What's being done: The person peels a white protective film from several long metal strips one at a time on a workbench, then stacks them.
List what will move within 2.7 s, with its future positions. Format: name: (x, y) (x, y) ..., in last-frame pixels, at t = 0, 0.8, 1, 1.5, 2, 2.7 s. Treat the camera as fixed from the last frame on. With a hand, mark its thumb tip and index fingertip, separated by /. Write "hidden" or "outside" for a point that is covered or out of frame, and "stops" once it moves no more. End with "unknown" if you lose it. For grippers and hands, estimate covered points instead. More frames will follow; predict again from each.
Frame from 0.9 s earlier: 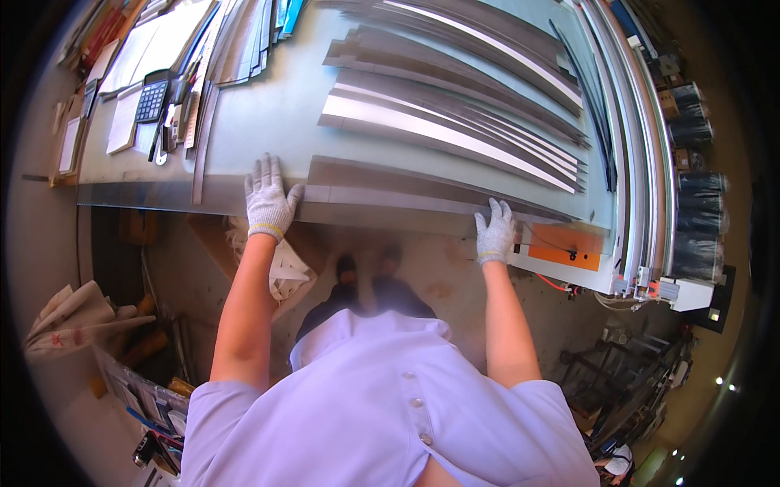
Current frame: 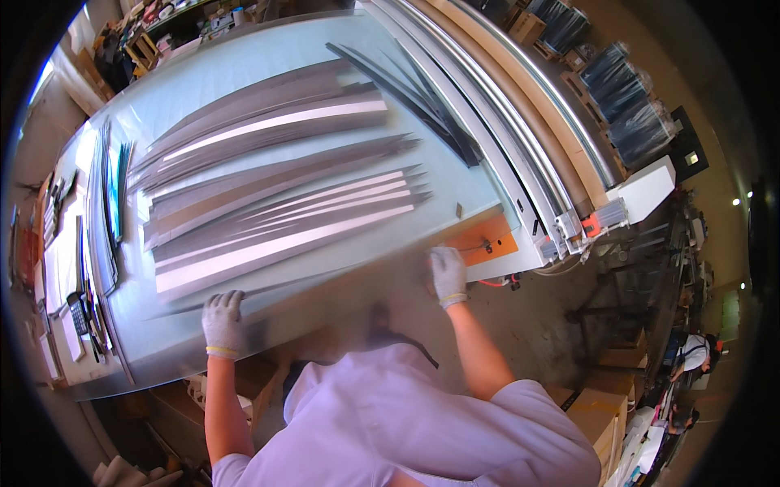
long tapered grey strip: (278, 289) (286, 191) (287, 189) hidden hidden hidden
small flat grey piece: (459, 211) (459, 211) (459, 211) (457, 238) (461, 244) (426, 224)
left hand: (234, 308)/(239, 293) (222, 218)/(227, 198) (226, 223)/(225, 199) (307, 248)/(290, 221) (310, 261)/(289, 238) (413, 244)/(414, 221)
right hand: (432, 254)/(434, 250) (462, 222)/(469, 209) (467, 219)/(470, 208) (460, 242)/(461, 233) (472, 246)/(489, 238) (427, 220)/(427, 215)

